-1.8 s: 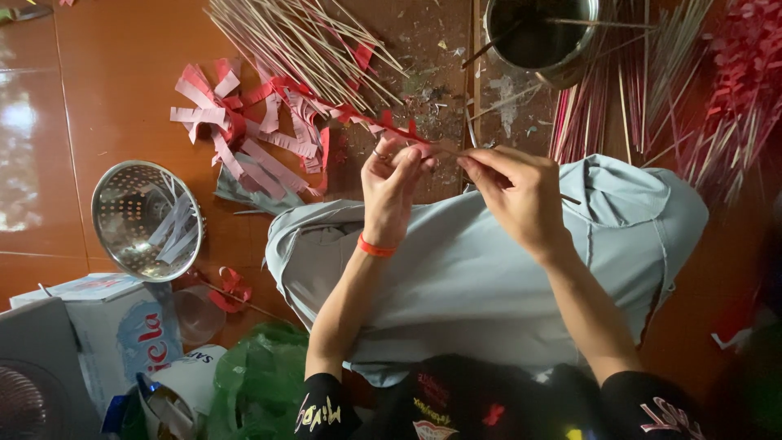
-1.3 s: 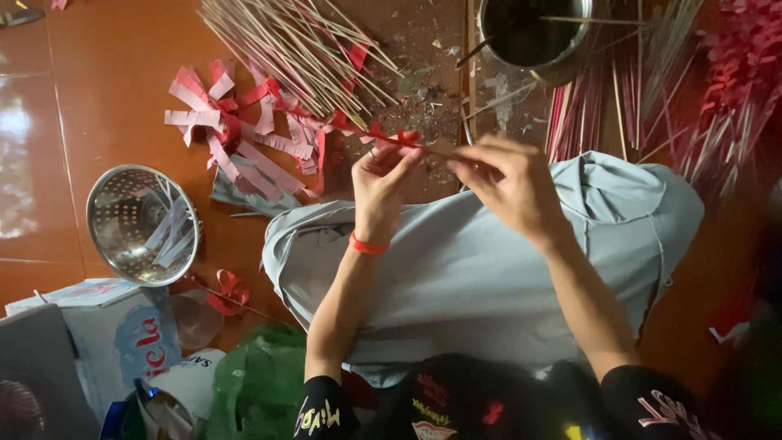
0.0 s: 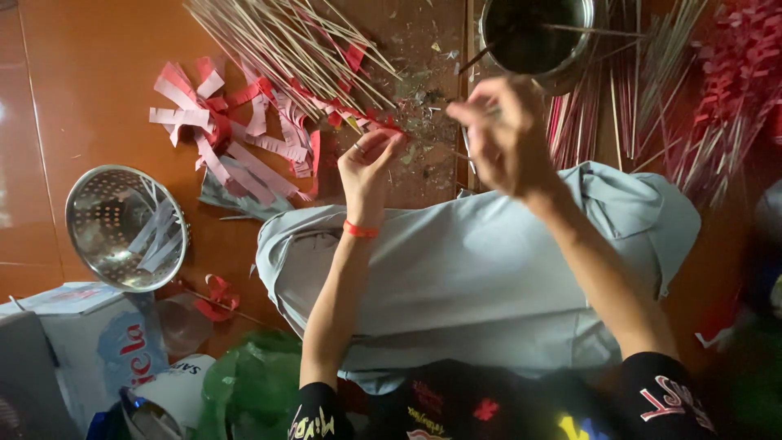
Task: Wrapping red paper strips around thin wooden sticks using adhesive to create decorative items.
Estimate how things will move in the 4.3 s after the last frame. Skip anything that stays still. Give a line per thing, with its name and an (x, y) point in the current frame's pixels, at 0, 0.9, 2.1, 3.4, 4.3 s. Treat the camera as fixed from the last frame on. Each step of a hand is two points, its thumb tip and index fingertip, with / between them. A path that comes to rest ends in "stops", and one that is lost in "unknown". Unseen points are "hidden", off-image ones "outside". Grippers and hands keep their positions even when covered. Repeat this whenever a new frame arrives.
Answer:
stick wrapped in red fringed paper: (370, 123) (394, 118) (382, 120) (378, 114) (379, 122)
right hand: (474, 128)/(458, 112) (432, 163)/(425, 139) (433, 146)/(423, 144) (436, 151)/(430, 144) (441, 148)/(434, 139)

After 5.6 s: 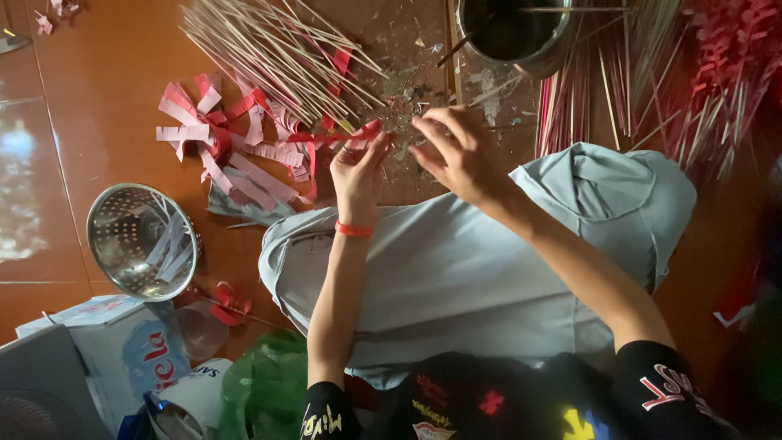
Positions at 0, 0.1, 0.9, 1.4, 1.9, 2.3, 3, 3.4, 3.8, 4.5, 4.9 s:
stick wrapped in red fringed paper: (354, 137) (354, 130) (357, 118) (381, 80) (336, 131) (335, 145) (772, 68) hidden hidden hidden hidden
thin wooden stick: hidden hidden hidden hidden hidden hidden hidden (633, 84) (737, 55) (546, 79) (554, 73)
left hand: (378, 140)/(377, 126) (376, 140)/(375, 126) (372, 137)/(374, 120) (364, 152)/(375, 129) (368, 153)/(385, 137) (374, 150)/(379, 147) (435, 179)/(441, 172) (421, 178)/(427, 172) (419, 174)/(416, 163) (409, 183)/(420, 174) (417, 180)/(412, 174)
right hand: (416, 144)/(416, 124) (419, 142)/(421, 123) (418, 138)/(418, 122) (445, 113)/(443, 100) (419, 164)/(411, 159) (420, 162)/(413, 153) (771, 84)/outside (637, 116)/(638, 116) (719, 89)/(727, 75) (559, 79)/(541, 105) (575, 98)/(550, 114)

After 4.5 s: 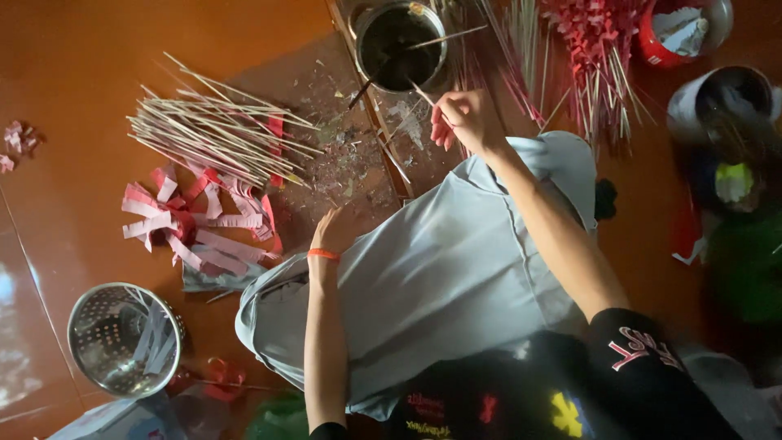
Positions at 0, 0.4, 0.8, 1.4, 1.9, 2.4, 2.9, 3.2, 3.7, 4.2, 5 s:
thin wooden stick: (430, 101) (432, 95) (439, 84) (425, 92) (468, 66) (397, 138) (381, 122) (322, 151) (323, 177) (345, 186) (372, 229)
red fringed paper strip: hidden hidden hidden hidden hidden (244, 211) (244, 190) (310, 202) (333, 204) (351, 207) (341, 191)
left hand: (360, 220)/(368, 209) (365, 215)/(360, 212) (364, 214)/(358, 218) (369, 213)/(366, 211) (365, 214)/(354, 213) (256, 218)/(252, 218) (251, 191)/(249, 188) (314, 209)/(318, 204) (332, 204)/(335, 199) (355, 213)/(358, 209) (340, 200)/(346, 194)
right hand: (439, 99)/(435, 122) (455, 109)/(444, 127) (440, 141)/(432, 145) (439, 158)/(421, 159) (448, 167)/(423, 174) (418, 168)/(413, 188) (402, 192)/(401, 199) (367, 249)/(362, 245) (381, 251)/(364, 239) (334, 173)/(331, 180) (350, 201)/(352, 204)

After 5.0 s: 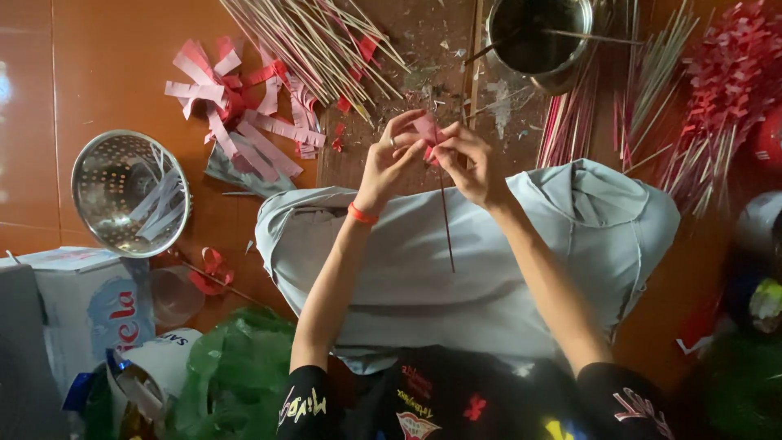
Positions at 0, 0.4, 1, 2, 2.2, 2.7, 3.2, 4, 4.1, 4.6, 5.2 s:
thin wooden stick: (441, 189) (439, 181) (435, 180) (434, 185) (435, 185) (444, 163) (449, 180) (450, 180) (450, 181) (454, 179) (455, 185)
red fringed paper strip: (429, 137) (434, 129) (425, 142) (460, 136) (453, 131) (480, 126) (501, 136) (494, 138) (497, 139) (498, 138) (500, 147)
left hand: (421, 146)/(428, 143) (412, 138)/(426, 142) (422, 146)/(427, 138) (432, 156)/(430, 122) (432, 154)/(430, 119) (457, 123)/(454, 69) (465, 156)/(473, 109) (465, 167)/(483, 109) (469, 163)/(486, 110) (462, 175)/(488, 121) (456, 177)/(486, 135)
right hand: (436, 152)/(434, 156) (435, 150)/(429, 145) (433, 160)/(435, 154) (462, 132)/(459, 126) (459, 138)/(460, 103) (481, 118)/(493, 75) (515, 120)/(541, 71) (501, 121)/(503, 91) (504, 119)/(497, 97) (501, 121)/(490, 111) (500, 133)/(494, 132)

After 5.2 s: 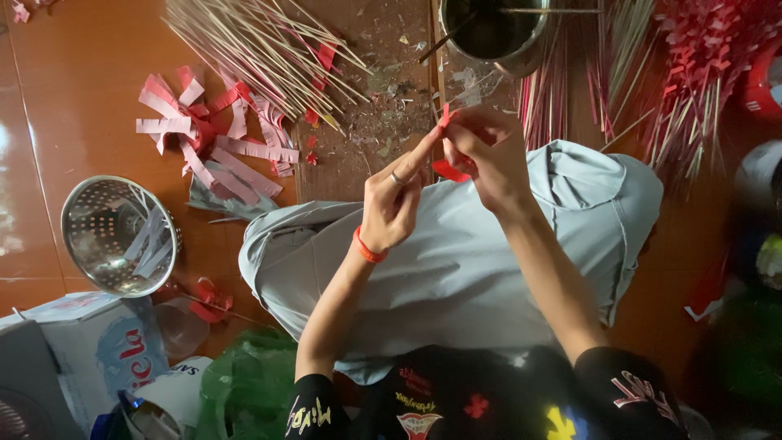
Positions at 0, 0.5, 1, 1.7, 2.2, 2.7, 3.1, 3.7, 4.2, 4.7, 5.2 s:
thin wooden stick: (413, 186) (414, 177) (407, 169) (405, 162) (397, 151) (400, 151) (403, 149) (390, 134) (389, 130) (391, 129) (391, 136)
red fringed paper strip: (452, 141) (464, 128) (457, 121) (436, 114) (424, 112) (427, 117) (425, 115) (408, 107) (411, 114) (404, 117) (394, 126)
left hand: (414, 177)/(431, 132) (422, 161)/(424, 125) (413, 164)/(417, 124) (413, 156)/(412, 122) (402, 147)/(402, 123) (406, 153)/(403, 121) (411, 152)/(413, 134) (393, 143)/(403, 132) (387, 142)/(395, 125) (388, 141)/(392, 126) (388, 141)/(388, 127)
right hand: (451, 126)/(445, 126) (452, 121)/(461, 100) (446, 123)/(460, 83) (437, 125)/(443, 91) (433, 133)/(428, 127) (429, 135)/(418, 120) (428, 138)/(419, 128) (426, 140)/(423, 138) (415, 152)/(412, 126) (413, 157)/(406, 151) (403, 165)/(401, 151)

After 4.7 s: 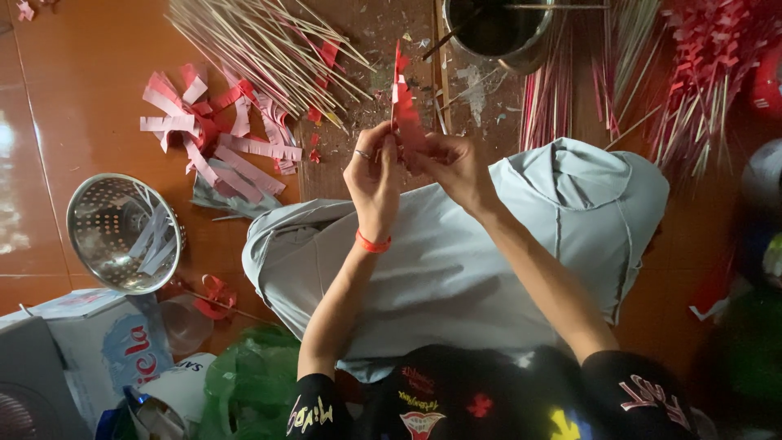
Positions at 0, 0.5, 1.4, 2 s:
thin wooden stick: (393, 127) (393, 135) (466, 101) (453, 79)
red fringed paper strip: (407, 115) (397, 125) (488, 83) (480, 69)
left hand: (390, 140)/(395, 124) (390, 139)/(390, 125) (425, 154)/(439, 171) (413, 148)/(428, 152)
right hand: (415, 156)/(409, 149) (406, 164)/(403, 150) (464, 111)/(462, 107) (464, 109)/(457, 103)

